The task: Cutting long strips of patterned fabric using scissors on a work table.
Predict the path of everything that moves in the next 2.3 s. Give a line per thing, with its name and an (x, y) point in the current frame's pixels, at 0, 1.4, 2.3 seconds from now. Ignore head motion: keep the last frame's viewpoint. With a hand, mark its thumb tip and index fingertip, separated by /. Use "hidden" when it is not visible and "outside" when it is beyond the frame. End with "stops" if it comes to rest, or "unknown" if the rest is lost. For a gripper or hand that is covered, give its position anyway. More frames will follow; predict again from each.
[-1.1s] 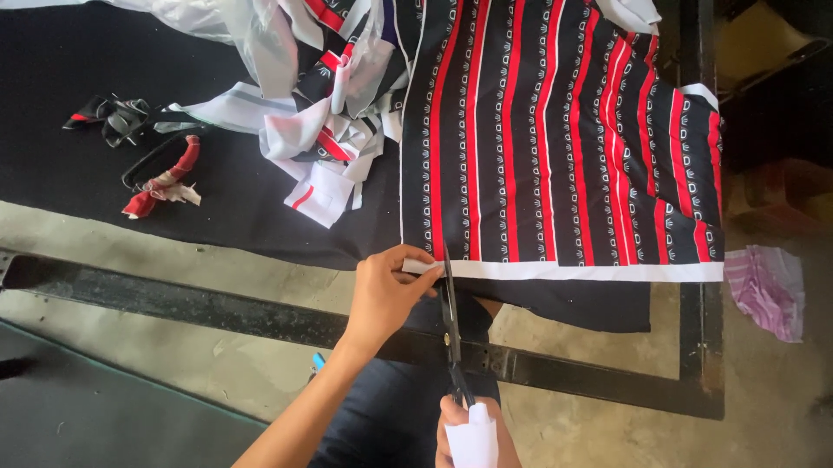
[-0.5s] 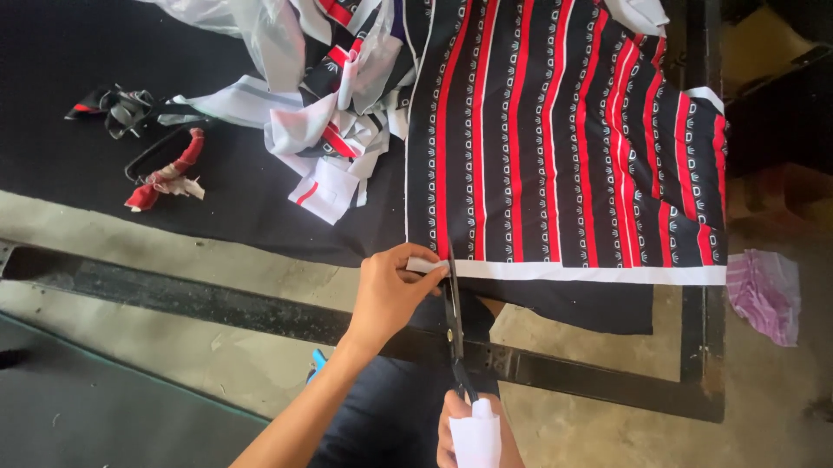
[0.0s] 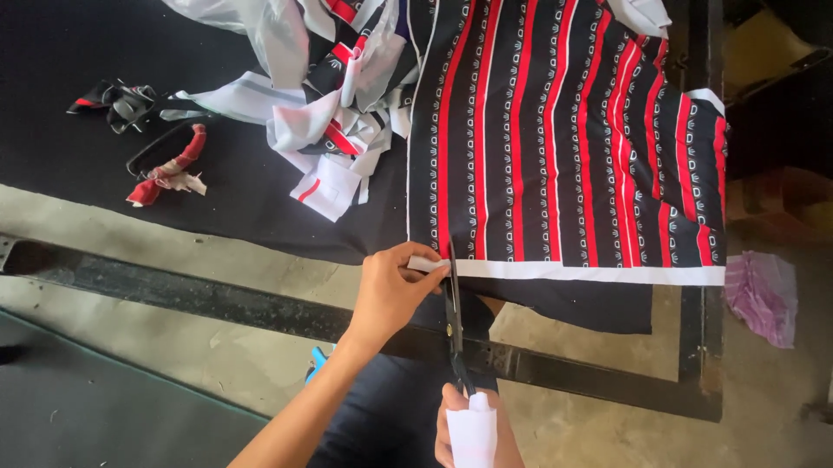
left hand: (446, 268)/(440, 268) (437, 260)/(415, 242) (439, 265)/(420, 257)
right hand: (464, 394)/(466, 417) (481, 389)/(457, 404) (477, 390)/(461, 400)

